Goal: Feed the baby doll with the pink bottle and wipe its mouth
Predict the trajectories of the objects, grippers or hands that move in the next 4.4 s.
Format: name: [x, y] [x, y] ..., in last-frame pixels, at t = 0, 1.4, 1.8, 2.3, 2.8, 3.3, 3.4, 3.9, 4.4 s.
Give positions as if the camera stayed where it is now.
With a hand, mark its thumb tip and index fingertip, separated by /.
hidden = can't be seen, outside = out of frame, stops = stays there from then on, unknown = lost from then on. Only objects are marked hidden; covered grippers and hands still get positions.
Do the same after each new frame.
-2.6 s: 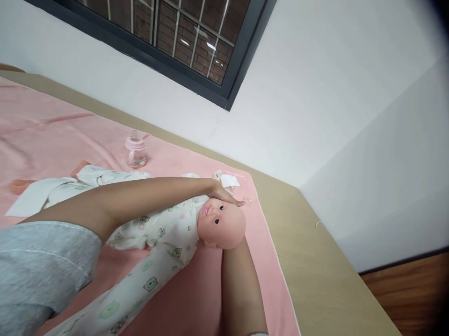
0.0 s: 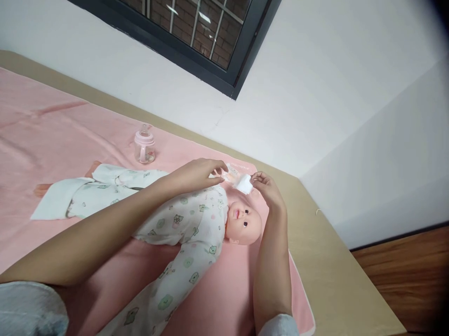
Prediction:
white folded wipe: [243, 184] [234, 190] [232, 186] [230, 197] [232, 211] [233, 212] [233, 212] [231, 206] [234, 203]
left hand: [222, 179]/[227, 173] [238, 191]/[240, 189] [241, 184]/[239, 184] [237, 197]/[227, 197] [232, 210]/[231, 215] [228, 213]/[231, 220] [228, 211]/[231, 218] [228, 206]/[232, 212] [229, 202]/[233, 208]
right hand: [250, 181]/[253, 180] [236, 180]/[245, 150] [236, 183]/[242, 154] [246, 183]/[245, 180] unknown

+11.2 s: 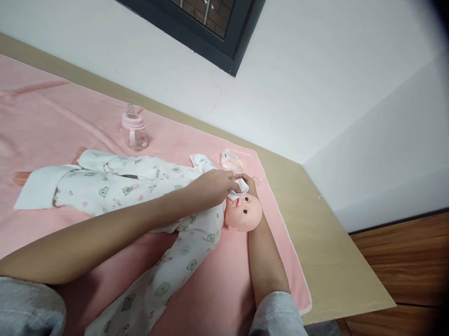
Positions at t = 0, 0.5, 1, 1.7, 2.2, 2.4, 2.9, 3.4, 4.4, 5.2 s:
pink baby bottle: [134, 129] [134, 129] [134, 129] [134, 129] [134, 129] [134, 129] [134, 129] [134, 132] [140, 122] [197, 142]
clear bottle cap: [257, 180] [257, 180] [257, 180] [257, 180] [257, 180] [257, 180] [258, 180] [258, 180] [257, 183] [272, 157]
white folded wipe: [239, 189] [234, 175] [220, 165] [218, 166] [243, 173] [240, 160] [235, 160] stops
left hand: [222, 188]/[237, 196] [221, 177]/[234, 184] [211, 163]/[220, 167] [207, 161]/[216, 165] [135, 93]/[139, 86] [121, 95]/[104, 73] [127, 124]/[101, 80] [142, 139]/[139, 116] [151, 122]/[143, 105] [199, 149]/[202, 133]

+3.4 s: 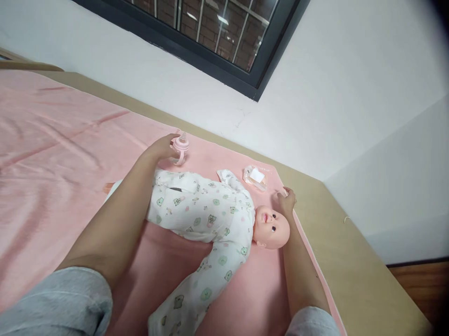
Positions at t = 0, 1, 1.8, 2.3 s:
pink baby bottle: [179, 150] [185, 143] [229, 160] [246, 180]
clear bottle cap: [280, 195] [279, 198] [297, 175] [279, 175]
left hand: [184, 156]/[181, 137] [195, 143]/[188, 130] [235, 167]/[237, 153] [250, 188]/[265, 171]
right hand: [279, 194]/[283, 188] [274, 199]/[285, 191] [290, 178]/[305, 168] [271, 186]/[289, 157]

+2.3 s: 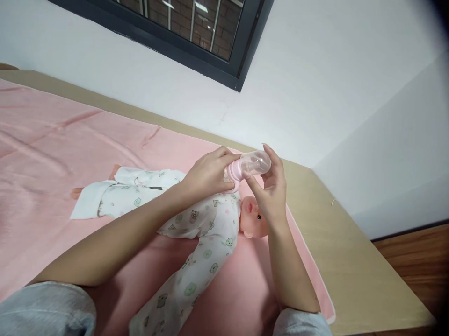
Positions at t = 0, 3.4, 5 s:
pink baby bottle: [230, 173] [276, 185] [276, 185]
clear bottle cap: [256, 163] [285, 177] [285, 177]
right hand: [247, 175]/[265, 144] [294, 193]/[297, 193] [291, 195]/[289, 196]

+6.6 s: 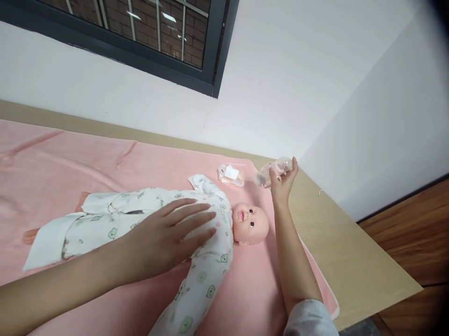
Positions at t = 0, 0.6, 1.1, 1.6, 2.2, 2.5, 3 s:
pink baby bottle: [272, 174] [204, 206] [197, 205] [151, 157] [135, 170] [134, 170] hidden
clear bottle cap: [283, 166] [225, 189] [212, 202] [266, 167] [262, 193] stops
left hand: [197, 237]/[215, 234] [199, 224]/[204, 188] [194, 216]/[198, 183] [158, 160]/[149, 143] [133, 167]/[126, 155] [136, 168]/[127, 158] unknown
right hand: [271, 170]/[294, 159] [200, 220]/[235, 165] [191, 234]/[222, 175] [261, 171]/[274, 158] [259, 190]/[270, 184] stops

